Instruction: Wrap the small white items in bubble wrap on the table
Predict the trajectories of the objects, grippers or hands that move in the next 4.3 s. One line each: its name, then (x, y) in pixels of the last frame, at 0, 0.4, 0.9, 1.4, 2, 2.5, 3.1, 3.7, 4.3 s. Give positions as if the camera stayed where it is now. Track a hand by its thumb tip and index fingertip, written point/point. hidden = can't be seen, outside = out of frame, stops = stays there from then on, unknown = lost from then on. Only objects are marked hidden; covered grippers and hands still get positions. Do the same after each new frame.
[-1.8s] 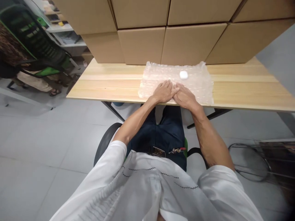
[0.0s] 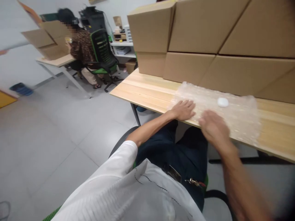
bubble wrap sheet: (214, 112) (214, 112) (214, 112) (214, 112) (213, 108) (211, 106) (211, 108) (215, 107) (215, 107)
small white rounded case: (223, 102) (223, 102) (223, 102) (223, 102) (223, 102) (218, 97) (245, 102) (216, 94) hidden
left hand: (194, 112)/(194, 105) (193, 112)/(195, 104) (195, 108)/(196, 100) (202, 104)/(200, 96) (191, 107)/(185, 97) (204, 102)/(203, 95) (191, 95)/(185, 88) (190, 95)/(187, 89) (191, 95)/(192, 90)
right hand: (201, 121)/(197, 109) (209, 123)/(210, 115) (216, 119)/(217, 111) (202, 112)/(206, 104) (225, 108)/(226, 106) (208, 101)/(207, 97) (232, 101)/(227, 102) (207, 94)/(211, 88) unknown

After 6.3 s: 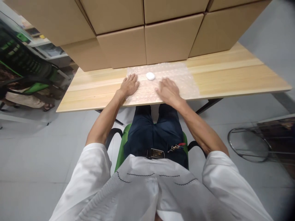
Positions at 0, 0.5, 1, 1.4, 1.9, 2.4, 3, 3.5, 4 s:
left hand: (137, 82)/(136, 76) (139, 84)/(135, 76) (156, 104)/(149, 89) (148, 104)/(139, 90) (146, 104)/(139, 91) (145, 104)/(139, 90) (140, 78)/(137, 72) (142, 81)/(141, 79) (143, 77)/(144, 72)
right hand: (155, 88)/(159, 81) (170, 91)/(173, 82) (170, 93)/(173, 82) (179, 91)/(184, 82) (190, 85)/(192, 76) (171, 81)/(175, 74) (164, 78)/(163, 71) (181, 72)/(183, 70) (162, 74)/(161, 68)

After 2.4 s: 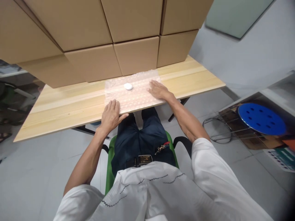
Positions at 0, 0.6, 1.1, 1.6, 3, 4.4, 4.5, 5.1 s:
bubble wrap sheet: (134, 91) (134, 91) (138, 93) (138, 93) (141, 93) (144, 93) (146, 92) (140, 87)
small white rounded case: (128, 87) (128, 87) (128, 87) (128, 87) (128, 87) hidden hidden (145, 90)
left hand: (127, 113)/(119, 101) (118, 90)/(115, 84) (120, 93)/(120, 90) (121, 88)/(122, 83) (134, 115)/(127, 104) (117, 96)/(114, 87) (128, 111)/(124, 97) (116, 97)/(119, 94)
right hand: (147, 89)/(149, 83) (140, 87)/(138, 81) (154, 81)/(155, 79) (138, 84)/(136, 79) (108, 98)/(107, 96) (142, 87)/(146, 85) (143, 86)/(148, 84) (142, 93)/(144, 87)

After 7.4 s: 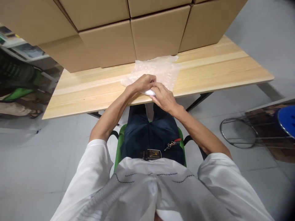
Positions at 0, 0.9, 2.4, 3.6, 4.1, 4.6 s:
small white rounded case: (150, 92) (156, 86) (156, 80) hidden hidden hidden
left hand: (152, 86)/(152, 87) (155, 80)/(152, 83) (153, 74)/(150, 79) (159, 78)/(156, 81) (153, 74)/(150, 73) (154, 70)/(152, 73)
right hand: (152, 96)/(147, 91) (156, 83)/(155, 79) (155, 83)/(156, 79) (161, 75)/(162, 79) (157, 73)/(157, 75) (154, 82)/(156, 77)

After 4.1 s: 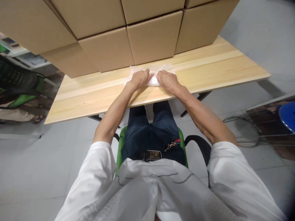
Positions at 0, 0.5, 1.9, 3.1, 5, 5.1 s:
bubble wrap sheet: (152, 76) (152, 75) (153, 78) (157, 71) (138, 77) (136, 78)
left hand: (151, 76)/(148, 75) (152, 73)/(150, 75) (153, 69)/(152, 76) (158, 77)/(158, 68) (136, 68)/(134, 66) (134, 68)/(132, 65)
right hand: (154, 75)/(155, 77) (152, 84)/(154, 79) (151, 77)/(153, 75) unknown

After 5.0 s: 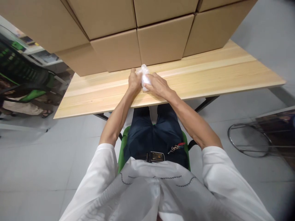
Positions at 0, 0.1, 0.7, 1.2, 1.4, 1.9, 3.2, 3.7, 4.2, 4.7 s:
bubble wrap sheet: (145, 78) (144, 78) (149, 80) (151, 80) (151, 82) (149, 82) (143, 83) (144, 82) stops
left hand: (144, 69)/(142, 67) (142, 69)/(140, 66) (156, 77)/(157, 78) (156, 81)/(158, 74) (155, 81)/(156, 76) (149, 81)/(151, 73) (144, 77)/(147, 77) (143, 75)/(144, 81) (141, 73)/(145, 74) (116, 63)/(126, 74)
right hand: (142, 84)/(144, 79) (141, 85)/(143, 81) (149, 90)/(149, 86) (153, 91)/(153, 89) (152, 91)/(150, 87) (150, 90)/(147, 87) (141, 79)/(140, 76) (142, 78)/(142, 79) (141, 79)/(140, 72) (163, 67)/(156, 65)

